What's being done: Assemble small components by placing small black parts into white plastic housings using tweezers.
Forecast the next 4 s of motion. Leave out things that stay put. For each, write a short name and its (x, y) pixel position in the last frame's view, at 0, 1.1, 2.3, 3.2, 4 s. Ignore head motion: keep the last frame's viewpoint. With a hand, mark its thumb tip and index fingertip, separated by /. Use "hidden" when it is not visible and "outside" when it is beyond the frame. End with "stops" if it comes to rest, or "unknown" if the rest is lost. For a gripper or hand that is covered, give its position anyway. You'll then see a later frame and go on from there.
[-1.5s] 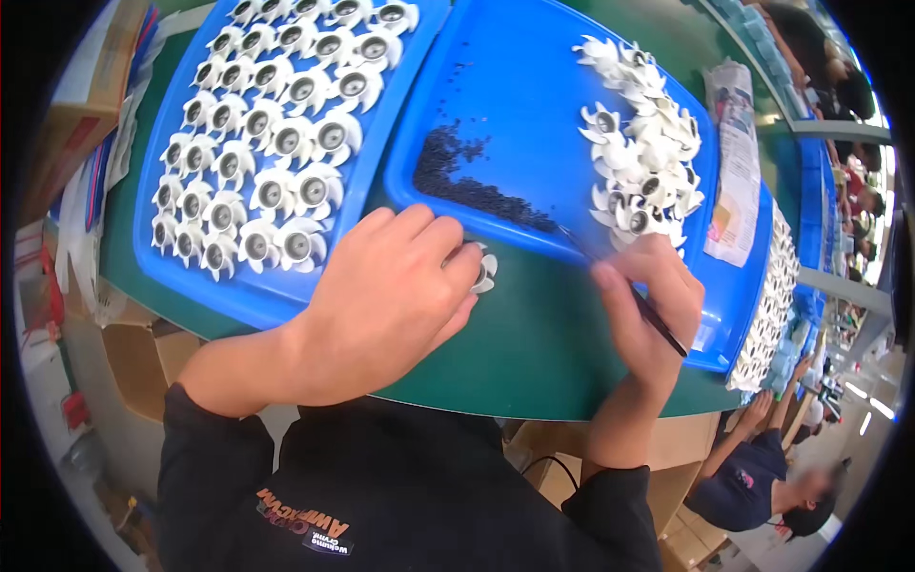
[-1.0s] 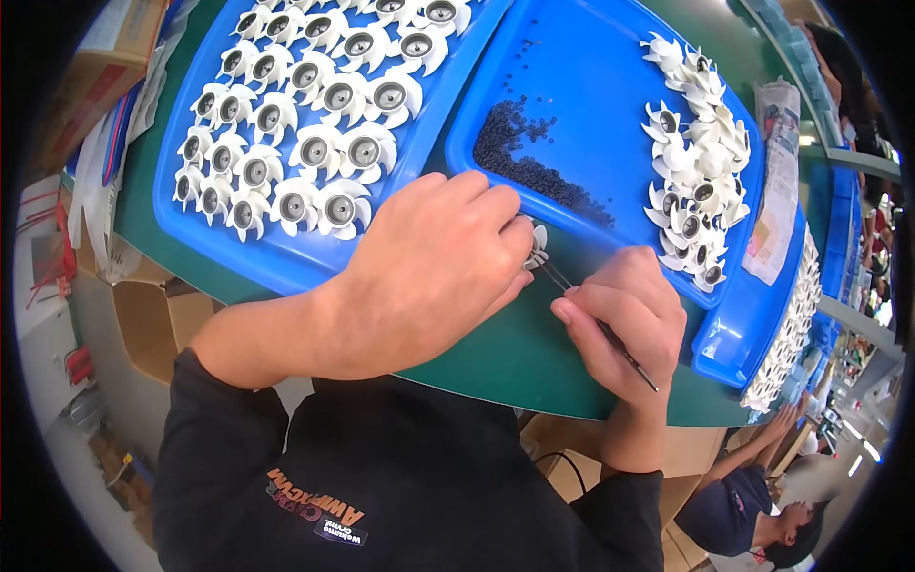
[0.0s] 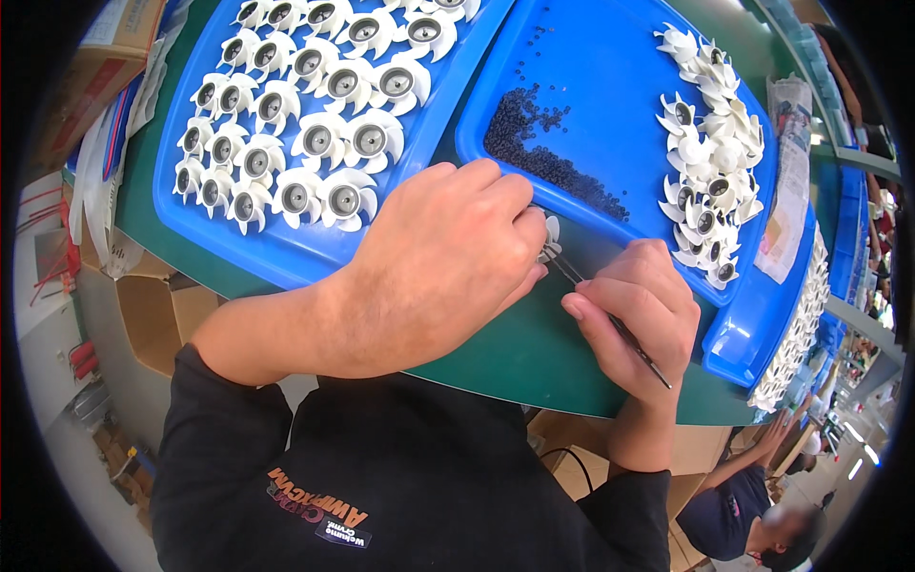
black metal tweezers: hidden (595, 315) (661, 306) (673, 271) (674, 271)
white plastic fan rotor: (539, 239) (540, 237) (298, 222) hidden (292, 226)
left hand: (517, 271)/(523, 228) (515, 270)/(522, 228) (306, 242)/(273, 201) (650, 120)/(682, 108) (443, 299)/(475, 255)

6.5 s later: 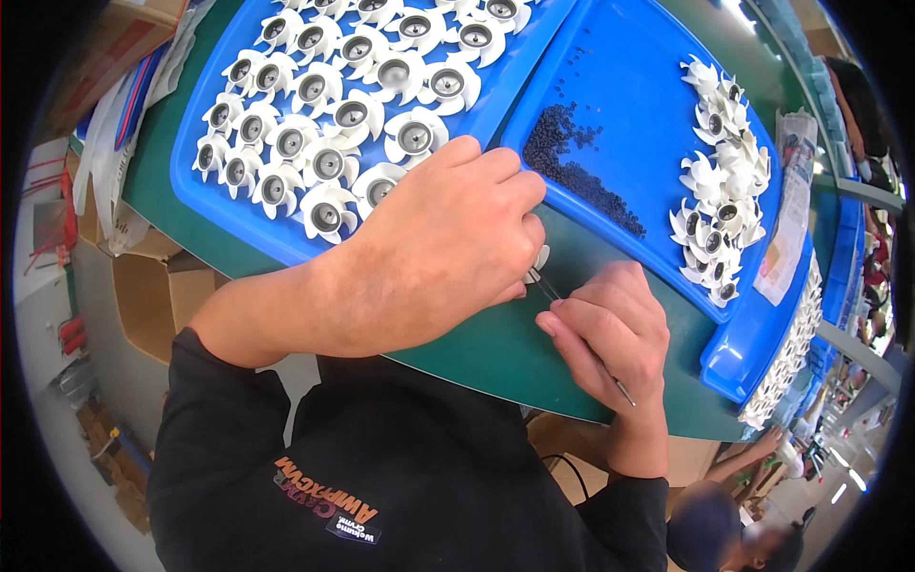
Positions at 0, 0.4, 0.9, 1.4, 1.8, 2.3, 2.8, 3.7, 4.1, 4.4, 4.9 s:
black metal tweezers: (579, 332) (640, 339) (645, 332) (652, 325) (621, 302) (629, 263) (576, 92) outside outside outside (823, 378)
white plastic fan rotor: (532, 260) (500, 245) (373, 249) (365, 222) hidden hidden hidden hidden hidden hidden hidden
newspaper sheet: (788, 204) (788, 204) (788, 204) (788, 204) (788, 204) (833, 235) outside (348, 56) (351, 77) (348, 59) (365, 76)
left hand: (498, 284)/(511, 241) (474, 268)/(497, 220) (361, 277)/(369, 230) (347, 250)/(351, 212) (765, 251)/(784, 236) (834, 242)/(836, 227) unknown
right hand: (535, 319)/(558, 312) (608, 329)/(631, 325) (614, 317)/(638, 318) (609, 301)/(637, 310) (614, 245)/(634, 261) (619, 227)/(645, 209) (732, 413)/(842, 427) outside (381, 8)/outside outside (826, 410)/(835, 353)

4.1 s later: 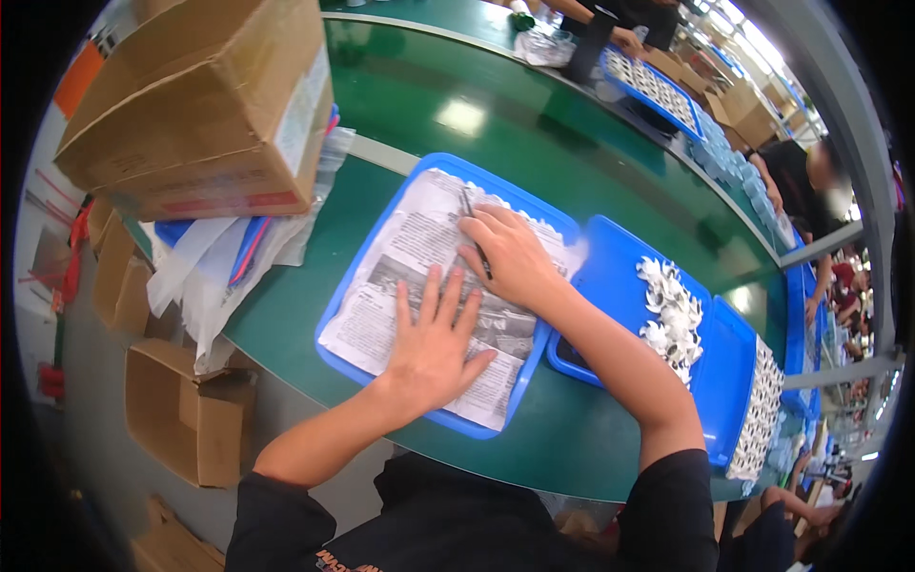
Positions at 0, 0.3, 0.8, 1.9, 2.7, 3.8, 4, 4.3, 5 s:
black metal tweezers: (476, 236) (501, 216) (768, 410) (710, 392) (646, 405) (623, 435) stops
newspaper sheet: (443, 296) (459, 293) (475, 304) stops
white plastic fan rotor: hidden hidden hidden (638, 370) (586, 430) (585, 406) stops
left hand: (490, 353)/(472, 292) (468, 350)/(450, 285) (661, 379)/(677, 362) (630, 371)/(635, 360) (575, 441)/(590, 419) (564, 420)/(577, 401) stops
right hand: (464, 249)/(465, 226) (480, 232)/(486, 203) (777, 425)/(775, 390) (706, 382)/(715, 378) (634, 397)/(647, 402) (608, 436)/(629, 437) stops

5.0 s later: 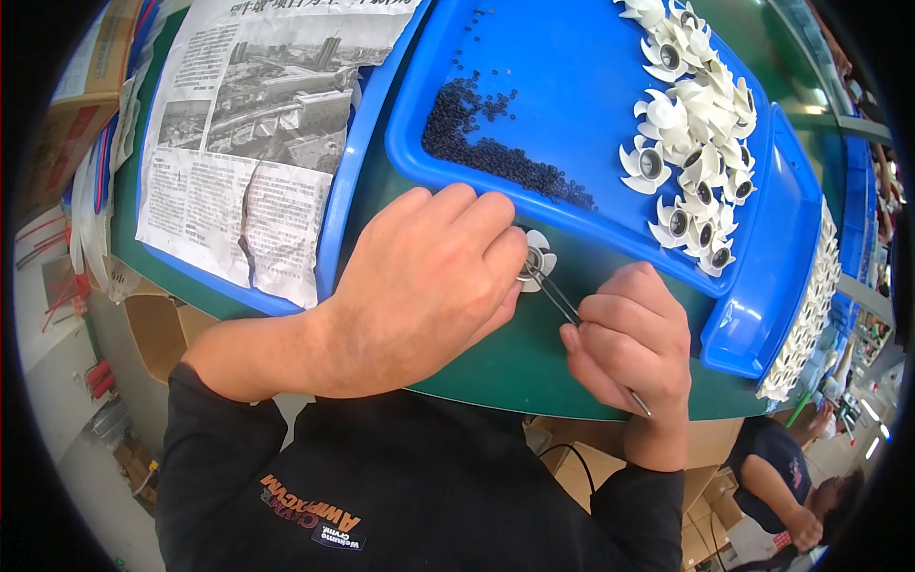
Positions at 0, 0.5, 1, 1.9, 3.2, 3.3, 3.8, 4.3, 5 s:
black metal tweezers: (588, 335) (588, 336) (578, 338) (644, 333) (671, 300) (664, 287) (654, 276) (663, 276) (631, 328)
white plastic fan rotor: (530, 262) (530, 263) (530, 265) (229, 8) outside outside outside outside hidden
white plastic fan rotor: hidden hidden hidden hidden (640, 165) (640, 167) (517, 279) (511, 276) (514, 252)
right hand: (560, 327)/(590, 343) (568, 333)/(588, 341) (552, 337)/(582, 351) (621, 324)/(650, 337) (649, 277)/(670, 295) (642, 265)/(664, 284) (630, 255)/(655, 272) (637, 254)/(658, 269) (600, 320)/(630, 334)

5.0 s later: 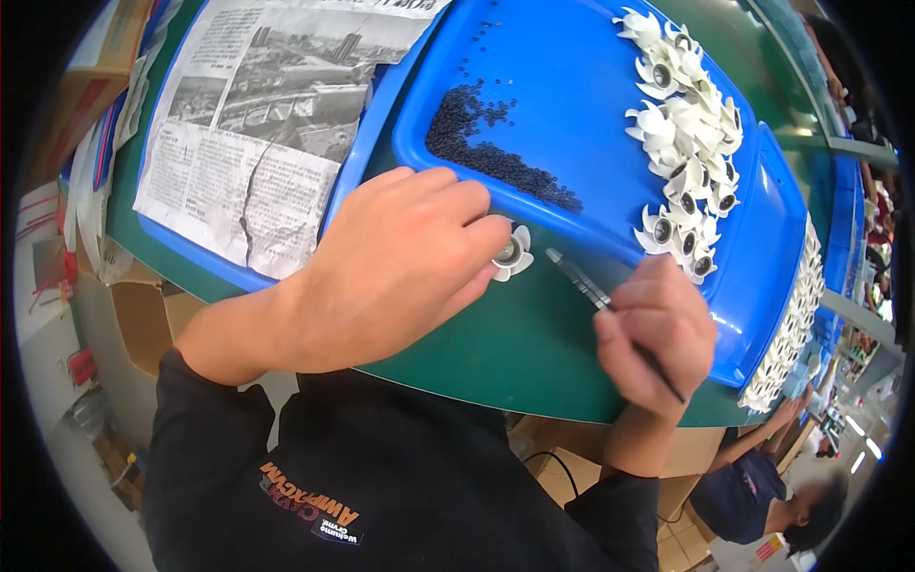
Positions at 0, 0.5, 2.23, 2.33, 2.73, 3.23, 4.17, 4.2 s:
black metal tweezers: (618, 323) (575, 323) (570, 323) (570, 324) (573, 322) (574, 323) (561, 327) (561, 327)
right hand: (588, 316)/(617, 328) (545, 317)/(572, 328) (543, 319)/(568, 329) (542, 318)/(568, 329) (545, 318)/(569, 326) (546, 320)/(569, 328) (537, 317)/(555, 330) (537, 317)/(555, 329)

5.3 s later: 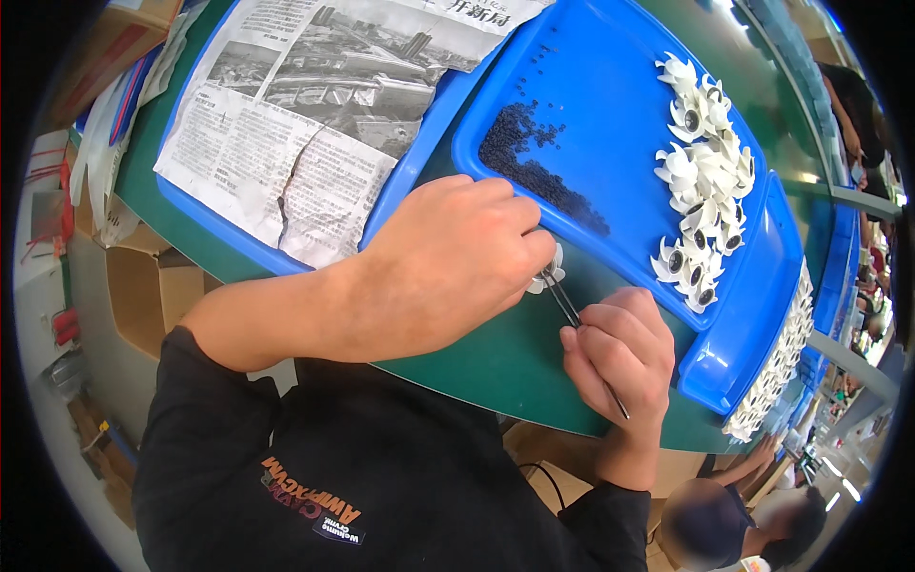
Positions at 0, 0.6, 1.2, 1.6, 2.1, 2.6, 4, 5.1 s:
black metal tweezers: (583, 337) (690, 353) (666, 338) (650, 311) (647, 294) (647, 293) (597, 334) hidden
white plastic fan rotor: (543, 266) (530, 224) outside outside outside outside hidden hidden
white plastic fan rotor: hidden hidden hidden (697, 121) (688, 130) (678, 142) (539, 265) (544, 264)
left hand: (507, 278)/(517, 259) (485, 241)/(498, 207) outside outside (664, 175)/(690, 149) (662, 163)/(697, 136) (503, 292)/(518, 253) (507, 288)/(516, 256)
right hand: (560, 329)/(580, 341) (676, 338)/(691, 350) (654, 320)/(672, 334) (635, 291)/(651, 308) (627, 276)/(644, 292) (628, 275)/(646, 288) (574, 328)/(596, 337) unknown

